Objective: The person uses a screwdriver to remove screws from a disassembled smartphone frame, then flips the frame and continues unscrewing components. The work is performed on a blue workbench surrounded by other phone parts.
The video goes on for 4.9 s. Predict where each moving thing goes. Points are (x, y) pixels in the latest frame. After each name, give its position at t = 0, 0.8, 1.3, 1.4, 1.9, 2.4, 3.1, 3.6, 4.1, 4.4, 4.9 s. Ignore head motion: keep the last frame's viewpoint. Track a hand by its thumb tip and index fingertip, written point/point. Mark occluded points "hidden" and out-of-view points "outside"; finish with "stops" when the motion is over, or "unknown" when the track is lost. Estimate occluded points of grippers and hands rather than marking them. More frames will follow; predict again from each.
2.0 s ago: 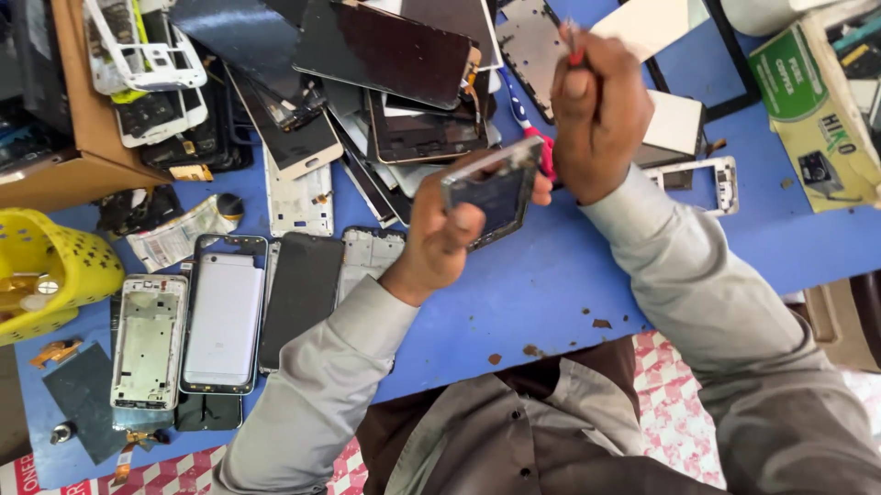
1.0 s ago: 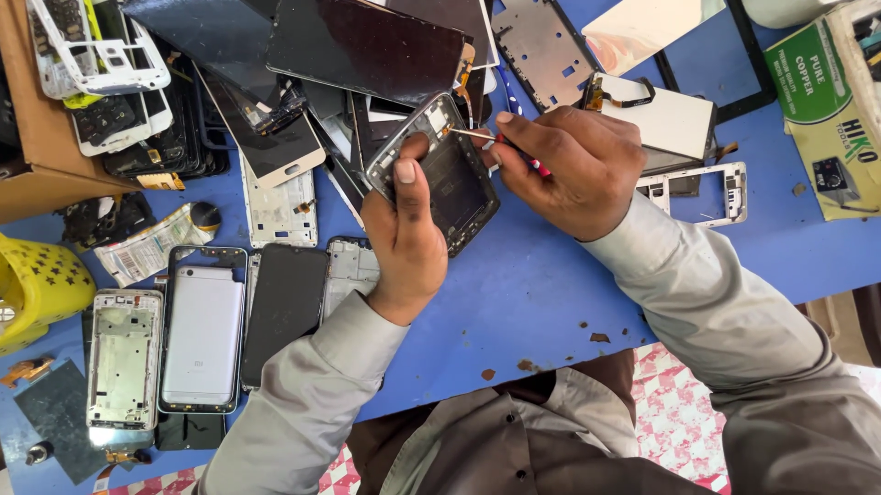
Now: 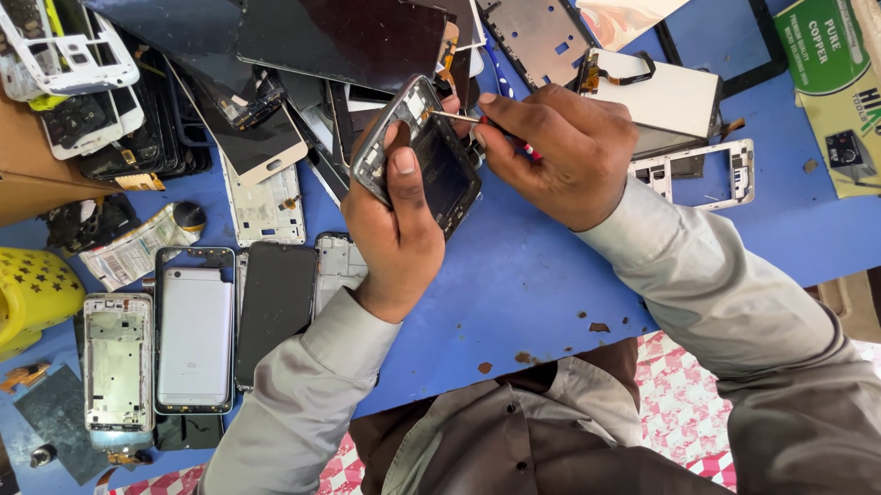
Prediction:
red and black screwdriver: (530, 148) (537, 134) (526, 123) (524, 116) (529, 135) (520, 149) (520, 153) (533, 144) (530, 102) (536, 100) (581, 123)
left hand: (406, 151)/(418, 111) (417, 150)/(419, 124) (412, 146)/(414, 119) (414, 147)/(416, 119) (428, 148)/(431, 123) (436, 155)/(439, 128) (444, 156)/(439, 131) (438, 154)/(432, 128) (440, 152)/(433, 126) (441, 155)/(435, 137) (440, 154)/(433, 140)
right hand: (478, 122)/(492, 100) (496, 122)/(508, 101) (479, 134)/(493, 101) (478, 128)/(496, 94) (482, 125)/(498, 104) (471, 145)/(494, 126) (467, 155)/(491, 140) (494, 128)/(503, 110) (494, 109)/(501, 56) (518, 103)/(520, 55) (586, 95)/(583, 60)

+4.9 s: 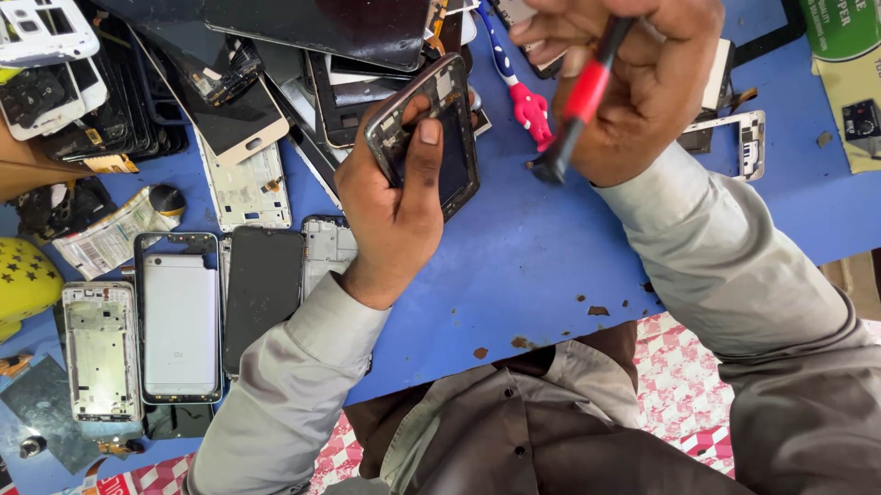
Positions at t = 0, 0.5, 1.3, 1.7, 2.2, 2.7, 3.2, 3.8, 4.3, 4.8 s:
dark phone frame with silver rim: (429, 138) (431, 135) (433, 133) (437, 135) (436, 134) (441, 133) (451, 135) stops
red and black screwdriver: (588, 91) (650, 74) (585, 45) (599, 56) (593, 59) (596, 51) (597, 55) (562, 72) (619, 65) (621, 70)
left hand: (433, 127)/(426, 111) (435, 127)/(428, 109) (439, 124)/(429, 103) (441, 125)/(431, 101) (441, 125)/(434, 104) (447, 125)/(442, 106) (462, 128)/(450, 105) (462, 129)/(448, 106) stops
right hand: (593, 58)/(591, 18) (578, 82)/(562, 33) (528, 105)/(530, 57) (519, 77)/(522, 58) (512, 83)/(521, 83) (519, 83)/(509, 83) (540, 74)/(520, 92) (527, 99)/(524, 107) (563, 76)/(538, 77) (575, 72)/(539, 74)

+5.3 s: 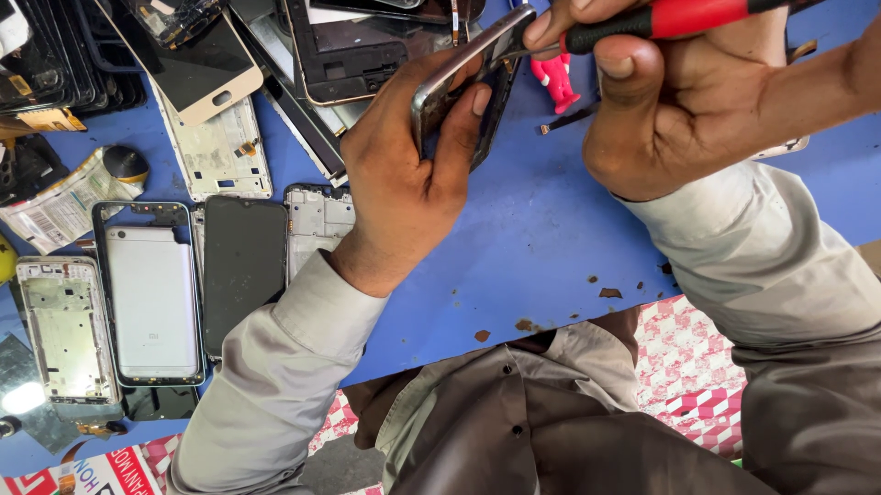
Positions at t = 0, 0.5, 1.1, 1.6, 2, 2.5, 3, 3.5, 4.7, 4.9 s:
dark phone frame with silver rim: (468, 91) (471, 91) (498, 96) (501, 96) (502, 99) (486, 94) (478, 96) (466, 98) (437, 108) (437, 110)
red and black screwdriver: (688, 15) (591, 15) (600, 19) (603, 22) (578, 27) (613, 22) (704, 25) (694, 21) outside (683, 15)
left hand: (475, 90)/(461, 63) (479, 87)/(462, 61) (500, 104)/(490, 82) (500, 103)/(494, 82) (500, 103)/(497, 84) (494, 99)/(480, 75) (487, 96)/(475, 76) (474, 89)/(464, 71) (437, 75)/(432, 56) (437, 80)/(432, 61)
right hand: (632, 19)/(581, 24) (673, 4)/(616, 12) outside/(596, 37) (621, 13)/(593, 54) (589, 18)/(589, 57) (738, 3)/(709, 57) (627, 54)/(652, 87) (631, 33)/(634, 70) outside (607, 5)/outside

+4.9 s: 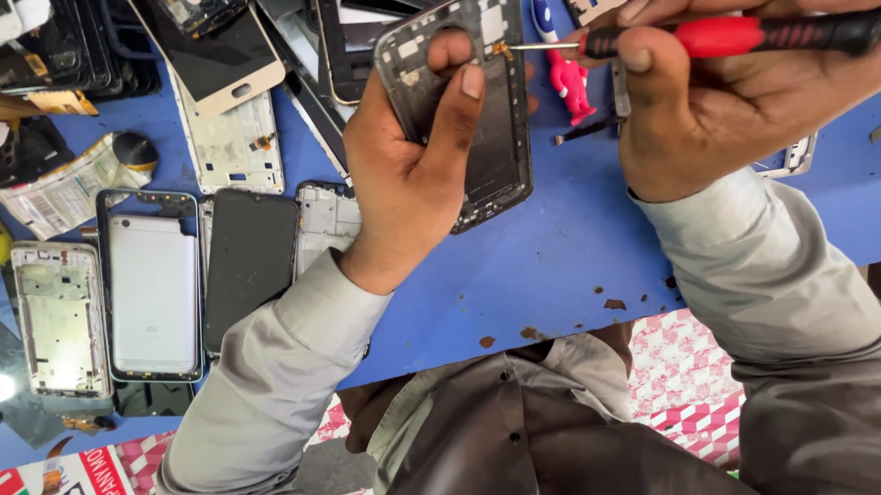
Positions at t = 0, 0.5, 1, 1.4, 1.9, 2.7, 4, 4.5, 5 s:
red and black screwdriver: (713, 37) (708, 45) (711, 26) (715, 19) (700, 73) (730, 16) (752, 28) stops
left hand: (469, 83)/(465, 64) (472, 78)/(463, 63) (476, 84)/(467, 67) (476, 83)/(468, 65) (477, 81)/(464, 65) (477, 88)/(473, 76) (493, 84)/(483, 73) stops
right hand: (640, 22)/outside (652, 31)/outside (663, 18)/outside (670, 14)/(713, 3) (639, 49)/(633, 51) outside outside (706, 13)/outside (702, 7)/outside

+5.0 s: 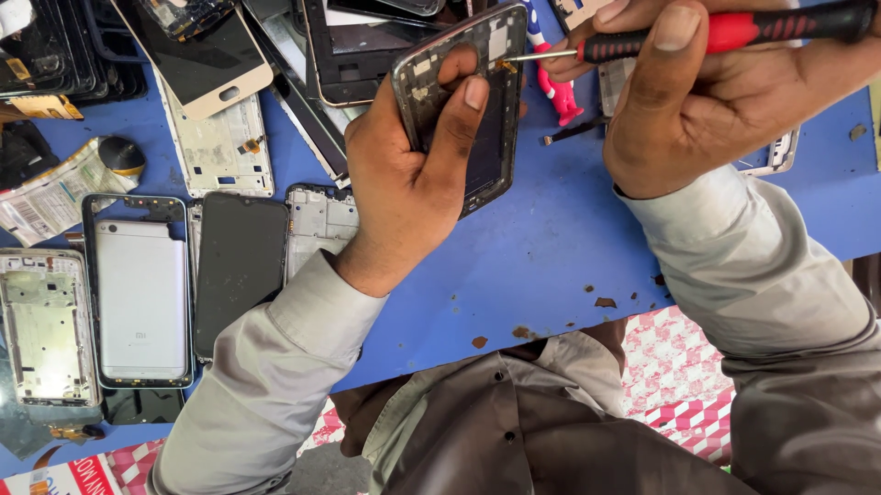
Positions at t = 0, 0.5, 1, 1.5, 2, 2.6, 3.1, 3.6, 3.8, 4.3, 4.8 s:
dark phone frame with silver rim: (463, 107) (479, 109) (468, 109) (456, 110) (426, 100) (424, 79) (427, 77) (426, 80) (425, 82) (425, 86) (431, 87)
red and black screwdriver: (724, 30) (717, 11) (721, 13) (686, 49) (605, 33) (566, 84) (577, 78) (574, 80) (573, 78) (578, 75) (582, 77)
left hand: (474, 89)/(470, 76) (499, 99)/(485, 80) (478, 93)/(473, 81) (462, 91)/(459, 75) (414, 74)/(423, 55) (425, 73)/(414, 45) (424, 78)/(414, 50) (422, 77)/(409, 48) (425, 76)/(412, 47) (441, 76)/(420, 54) (454, 75)/(428, 57)
right hand: (679, 10)/outside outside outside (616, 42)/outside (544, 69)/(627, 5) (522, 70)/(529, 39) (532, 50)/(542, 22) (527, 52)/(538, 29) (535, 51)/(542, 30) (538, 67)/(550, 42) (525, 75)/(539, 48)

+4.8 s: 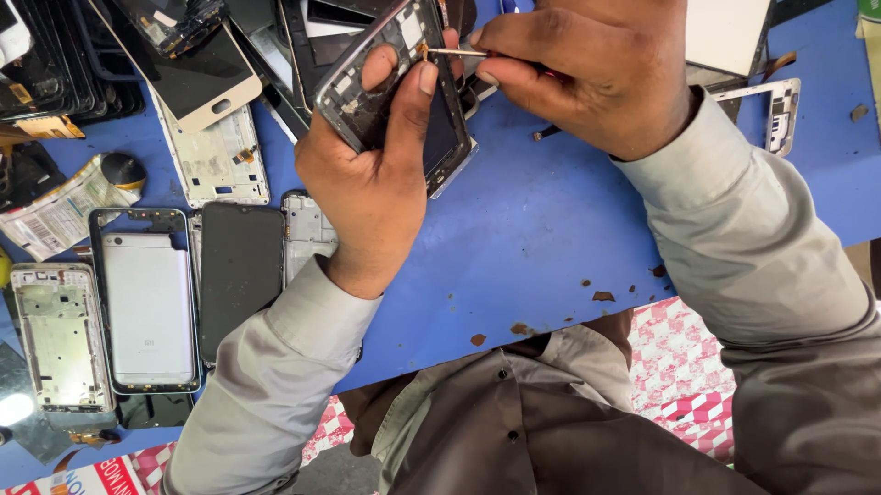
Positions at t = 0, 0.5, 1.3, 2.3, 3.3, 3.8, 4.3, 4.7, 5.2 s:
red and black screwdriver: (551, 71) (547, 74) (554, 76) (549, 70) (553, 75) (552, 77) (551, 79) (548, 80) (554, 89)
left hand: (422, 78)/(397, 62) (422, 83)/(398, 64) (423, 89)/(405, 76) (423, 86)/(410, 63) (430, 86)/(421, 56) (425, 96)/(399, 72) (429, 84)/(417, 62) (422, 86)/(411, 65) (421, 88)/(411, 60)
right hand: (494, 73)/(504, 46) (513, 64)/(512, 35) (508, 71)/(511, 38) (526, 58)/(524, 46) (518, 57)/(522, 46) (523, 60)/(527, 49) (518, 63)/(529, 62) (519, 63)/(519, 69) (509, 64)/(517, 68)

